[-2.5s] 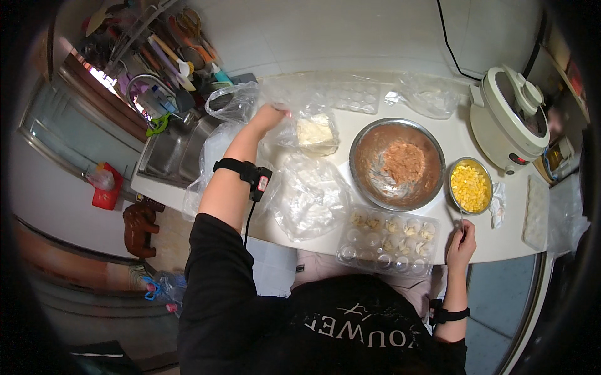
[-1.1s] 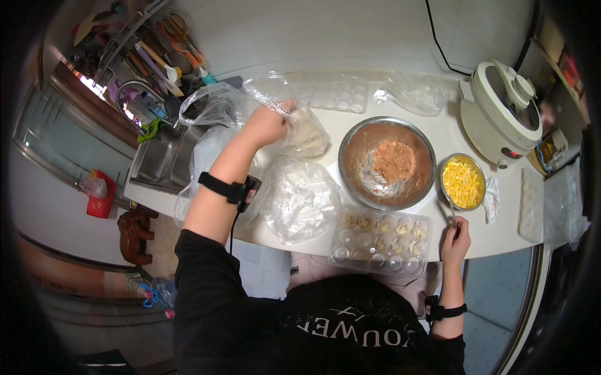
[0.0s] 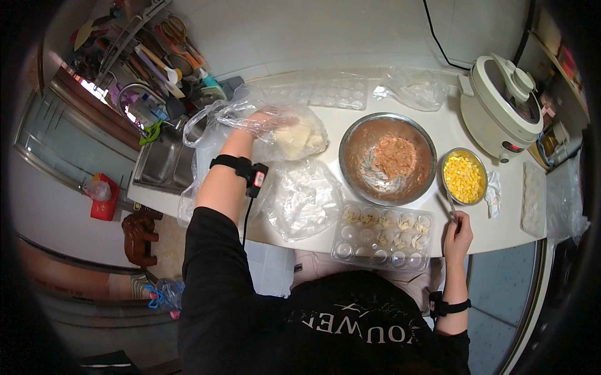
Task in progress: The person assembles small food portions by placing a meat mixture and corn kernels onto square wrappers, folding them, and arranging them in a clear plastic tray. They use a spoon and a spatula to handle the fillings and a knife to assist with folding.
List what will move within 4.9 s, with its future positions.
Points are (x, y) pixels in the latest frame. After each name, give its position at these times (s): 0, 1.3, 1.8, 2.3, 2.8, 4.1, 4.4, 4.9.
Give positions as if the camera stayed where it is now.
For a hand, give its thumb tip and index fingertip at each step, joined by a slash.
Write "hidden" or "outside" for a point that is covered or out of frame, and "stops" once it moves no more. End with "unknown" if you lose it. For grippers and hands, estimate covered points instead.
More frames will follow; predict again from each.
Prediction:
stack of square wrappers: hidden hidden (297, 133) (286, 109) (277, 124) (320, 192) stops
left hand: (292, 122)/(294, 112) (289, 116)/(285, 116) (298, 140)/(282, 116) (276, 110)/(278, 105) (265, 112)/(262, 114) (290, 155)/(284, 159) (300, 125)/(264, 125) (279, 133)/(273, 126)

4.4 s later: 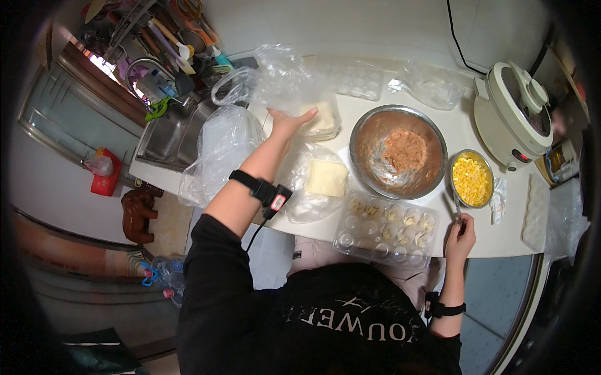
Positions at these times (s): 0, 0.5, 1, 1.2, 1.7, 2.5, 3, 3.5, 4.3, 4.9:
clear plastic bag of wrappers: (300, 101) (305, 107) (293, 102) (304, 109) (301, 108) (320, 108) (323, 109) (326, 113) stops
left hand: (312, 110)/(274, 107) (289, 116)/(284, 109) (323, 99)/(320, 86) (293, 97)/(307, 106) (272, 97)/(233, 103) (359, 109)/(354, 107) (355, 131)/(361, 118) (333, 185)/(330, 169) (330, 181)/(328, 170) (310, 156)/(304, 152)

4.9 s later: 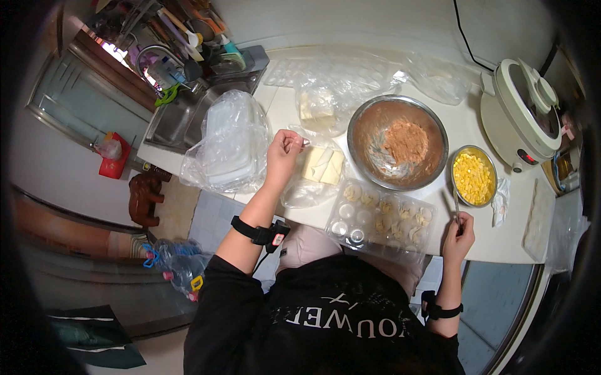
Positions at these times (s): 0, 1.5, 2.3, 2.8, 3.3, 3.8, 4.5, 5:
metal spreading knife: (456, 206) (401, 152) (428, 140) (429, 153) (451, 198) (478, 199) (429, 218) (408, 213)
thin square wrapper: hidden (391, 169) (313, 167) (313, 163) (320, 163) stops
left hand: (309, 142)/(304, 139) (357, 154)/(382, 163) (301, 153)/(320, 150) (308, 156)/(316, 150) (307, 155)/(298, 132) (302, 176)/(301, 166) (298, 178)/(295, 167) (298, 177)/(294, 167)
right hand: (457, 220)/(457, 215) (390, 185)/(395, 176) (458, 165)/(453, 155) (456, 175)/(452, 170) (468, 221)/(463, 214) (482, 219)/(485, 211) (443, 225)/(443, 225) (427, 216)/(437, 209)

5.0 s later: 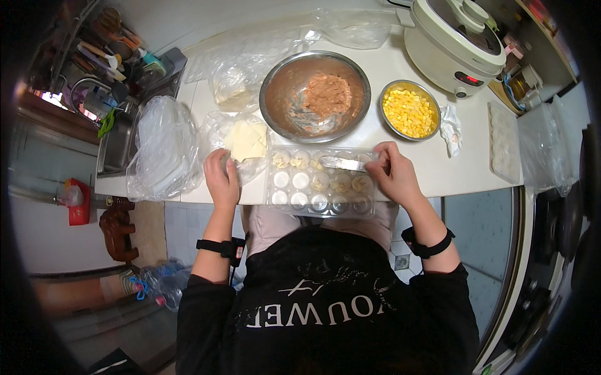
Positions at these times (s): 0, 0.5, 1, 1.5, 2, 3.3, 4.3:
metal spreading knife: (345, 164) (352, 166) (383, 169) (373, 168) (363, 168) stops
purple-handled silicone spatula: (100, 64) (100, 64) (100, 64) (100, 64) (100, 64) (94, 84) (271, 137)
left hand: (230, 161)/(224, 152) (230, 163)/(226, 155) (206, 174)/(200, 165) (130, 220)/(128, 221) (116, 188)/(117, 190) (95, 63)/(100, 63) (214, 140)/(222, 119)
right hand: (370, 163)/(380, 154) (410, 151)/(406, 158) (414, 150)/(412, 162) (432, 155)/(431, 160) (440, 210)/(450, 209) (277, 298)/(285, 299) (252, 191)/(275, 168)

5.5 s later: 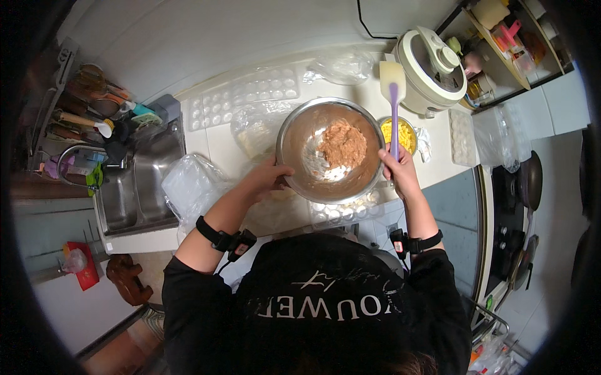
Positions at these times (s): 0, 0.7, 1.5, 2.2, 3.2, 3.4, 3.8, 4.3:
purple-handled silicone spatula: (393, 108) (352, 122) (331, 135) (326, 146) (315, 147) (298, 150) (341, 135) (296, 173)
large steel bowl of meat filling: (331, 150) (289, 140) (286, 153) (289, 148) (296, 154) (301, 156) (294, 152) (305, 167)
left hand: (293, 170)/(291, 157) (266, 184)/(268, 163) (261, 192)/(265, 168) (260, 187)/(268, 171) (263, 189)/(272, 172) (265, 195)/(275, 179) (267, 192)/(274, 170) (267, 196)/(277, 175)
right hand: (380, 150)/(381, 152) (369, 166)/(364, 164) (367, 176)/(356, 152) (378, 185)/(357, 160) (373, 183)/(348, 156) (364, 181)/(338, 157) (386, 179)/(369, 152) (370, 186)/(337, 167)

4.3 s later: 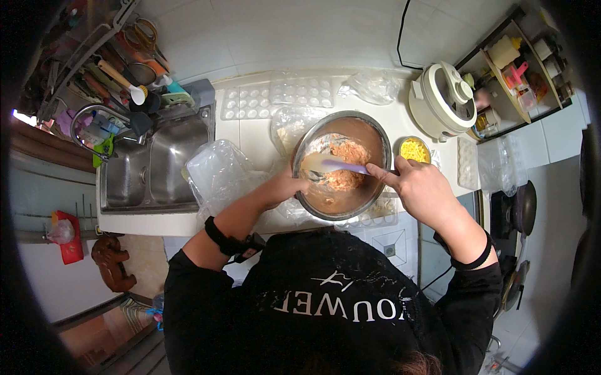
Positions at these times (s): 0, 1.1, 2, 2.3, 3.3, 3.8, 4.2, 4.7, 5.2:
purple-handled silicone spatula: (343, 166) (380, 165) (425, 112) (425, 118) (348, 144) (364, 139) (360, 146) (354, 155) (357, 161)
large steel bowl of meat filling: (342, 166) (326, 147) (341, 156) (340, 134) (338, 142) (342, 141) (344, 143) (350, 156) (353, 163)
left hand: (306, 187)/(314, 170) (289, 153)/(296, 151) (296, 136)/(297, 134) (319, 176)/(319, 161) (306, 175)/(309, 159) (310, 175)/(313, 159) (309, 177)/(313, 160) (308, 183)/(315, 166) (319, 185)/(322, 155)
right hand: (405, 183)/(380, 164) (425, 190)/(421, 174) (387, 162)/(390, 154) (381, 156)/(382, 148) (396, 169)/(383, 148) (405, 168)/(395, 149) (404, 168)/(396, 153) (413, 169)/(396, 152) (420, 166)/(392, 150)

